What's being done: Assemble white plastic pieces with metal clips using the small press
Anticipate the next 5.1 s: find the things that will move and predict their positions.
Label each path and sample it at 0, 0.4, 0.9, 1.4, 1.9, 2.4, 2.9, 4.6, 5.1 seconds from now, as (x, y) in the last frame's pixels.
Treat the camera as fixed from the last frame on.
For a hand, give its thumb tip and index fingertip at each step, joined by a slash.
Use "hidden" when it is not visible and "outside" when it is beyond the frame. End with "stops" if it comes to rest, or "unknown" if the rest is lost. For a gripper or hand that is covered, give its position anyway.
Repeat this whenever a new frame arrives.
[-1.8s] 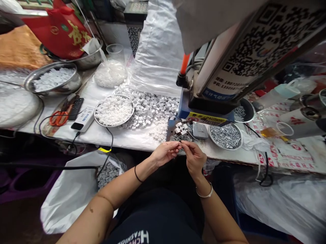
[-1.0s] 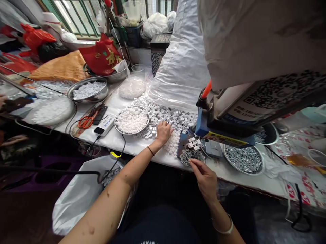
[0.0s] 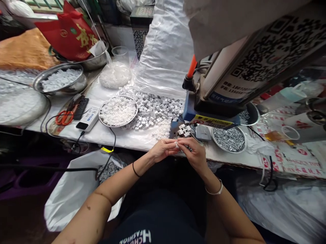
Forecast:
small silver-white plastic clip piece: (176, 144) (178, 149) (186, 133) (184, 129) (186, 129) (186, 129) (183, 139) (185, 129) (183, 133)
left hand: (178, 145)/(181, 142) (178, 147)/(181, 138) (184, 138)/(185, 127) (186, 134)/(188, 126) (187, 132)/(189, 127) (190, 133)/(189, 128) (187, 145)/(189, 135) (187, 125)/(186, 129) (188, 128)/(187, 129)
right hand: (180, 144)/(176, 143) (181, 153)/(177, 150) (190, 133)/(189, 131) (187, 130)/(185, 129) (194, 133)/(187, 128) (202, 142)/(196, 137) (188, 154)/(185, 142) unknown

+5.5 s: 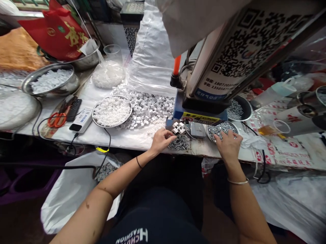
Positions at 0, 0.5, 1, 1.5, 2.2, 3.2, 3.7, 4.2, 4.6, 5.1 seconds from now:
small silver-white plastic clip piece: hidden hidden hidden hidden hidden (149, 118) (175, 145) (173, 147) (181, 130) (178, 127)
metal pin with spring: hidden (214, 138) (191, 140) (170, 139) (165, 137) (172, 147) (177, 144) hidden hidden hidden
left hand: (175, 134)/(173, 135) (173, 137)/(172, 138) (172, 139)/(172, 135) (169, 141)/(170, 137) (164, 138)/(163, 134) (154, 123)/(152, 120) (175, 142)/(177, 143) (174, 140)/(176, 145) (177, 134)/(177, 126) (180, 131)/(181, 123)
right hand: (213, 135)/(214, 134) (216, 138)/(216, 140) (194, 140)/(193, 139) (172, 143)/(167, 137) (166, 141)/(164, 137) (174, 149)/(174, 146) (179, 145)/(176, 143) (176, 151)/(172, 146) (185, 133)/(183, 130) (181, 127)/(179, 127)

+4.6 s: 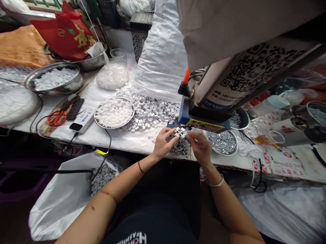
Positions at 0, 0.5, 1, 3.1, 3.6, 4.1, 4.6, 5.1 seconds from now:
metal pin with spring: hidden hidden hidden hidden (213, 139) (199, 149) (187, 159) (180, 146)
left hand: (179, 138)/(178, 131) (181, 136)/(182, 128) (182, 135)/(183, 129) (149, 139)/(150, 135) (179, 133)/(181, 133) (184, 135)/(187, 134) (177, 147)/(173, 146) (179, 145)/(178, 150)
right hand: (187, 138)/(185, 135) (183, 132)/(180, 131) (183, 132)/(181, 132) (217, 142)/(217, 144) (215, 141)/(218, 137) (202, 150)/(200, 148) (193, 158)/(194, 155) (183, 148)/(183, 146)

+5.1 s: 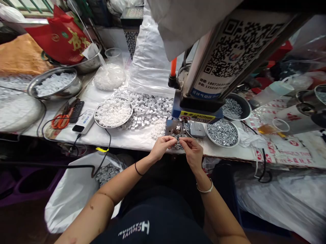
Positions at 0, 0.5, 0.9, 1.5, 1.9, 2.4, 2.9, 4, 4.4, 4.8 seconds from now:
small silver-white plastic clip piece: hidden hidden hidden (164, 135) (176, 142) (175, 141) (178, 129) (180, 125) (180, 121) (180, 122)
left hand: (177, 139)/(177, 143) (179, 136)/(180, 140) (170, 131)/(172, 132) (164, 132)/(163, 131) (175, 139)/(177, 138) (175, 139)/(176, 139) (175, 133)/(175, 129) (181, 129)/(182, 124) (180, 124)/(181, 121) (182, 126)/(179, 126)
right hand: (181, 141)/(181, 140) (180, 141)/(178, 140) (184, 138)/(183, 134) (183, 138)/(184, 135) (180, 142)/(177, 140) (178, 146)/(174, 142) (184, 132)/(183, 130) (199, 140)/(194, 130) (215, 130)/(215, 127) (215, 132)/(215, 133)

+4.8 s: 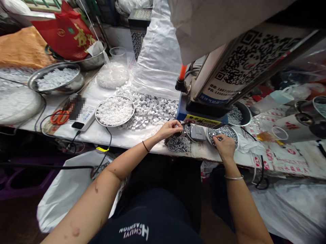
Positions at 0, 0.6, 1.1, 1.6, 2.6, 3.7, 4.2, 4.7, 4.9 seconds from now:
small silver-white plastic clip piece: hidden hidden hidden hidden hidden (173, 141) (180, 128) stops
left hand: (183, 129)/(180, 129) (177, 134)/(173, 133) (176, 137)/(176, 139) (178, 142)/(179, 142) (158, 119)/(158, 119) (173, 140)/(173, 140) (177, 125)/(180, 123) (180, 131)/(182, 125) (181, 131)/(183, 127)
right hand: (215, 136)/(215, 138) (214, 138)/(214, 139) (219, 137)/(217, 133) (180, 140)/(180, 139) (181, 147)/(181, 145) (175, 149)/(171, 143) (183, 127)/(182, 127) (182, 130)/(177, 129) (191, 132)/(185, 126)

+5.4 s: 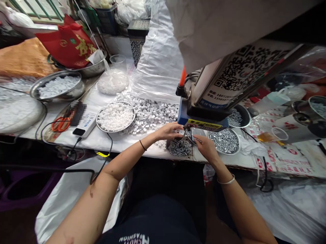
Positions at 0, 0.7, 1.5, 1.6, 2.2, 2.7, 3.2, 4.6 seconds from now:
left hand: (182, 136)/(182, 131) (179, 130)/(179, 128) (179, 144)/(175, 143) (178, 145)/(176, 145) (177, 142)/(179, 140) (183, 148)/(185, 144) (180, 147)/(183, 145) (178, 147)/(179, 144)
right hand: (195, 140)/(191, 136) (183, 131)/(181, 132) (219, 144)/(219, 145) (219, 143)/(219, 145) (222, 142)/(221, 141) (190, 145)/(189, 144) (181, 148)/(180, 148) (218, 143)/(217, 139)

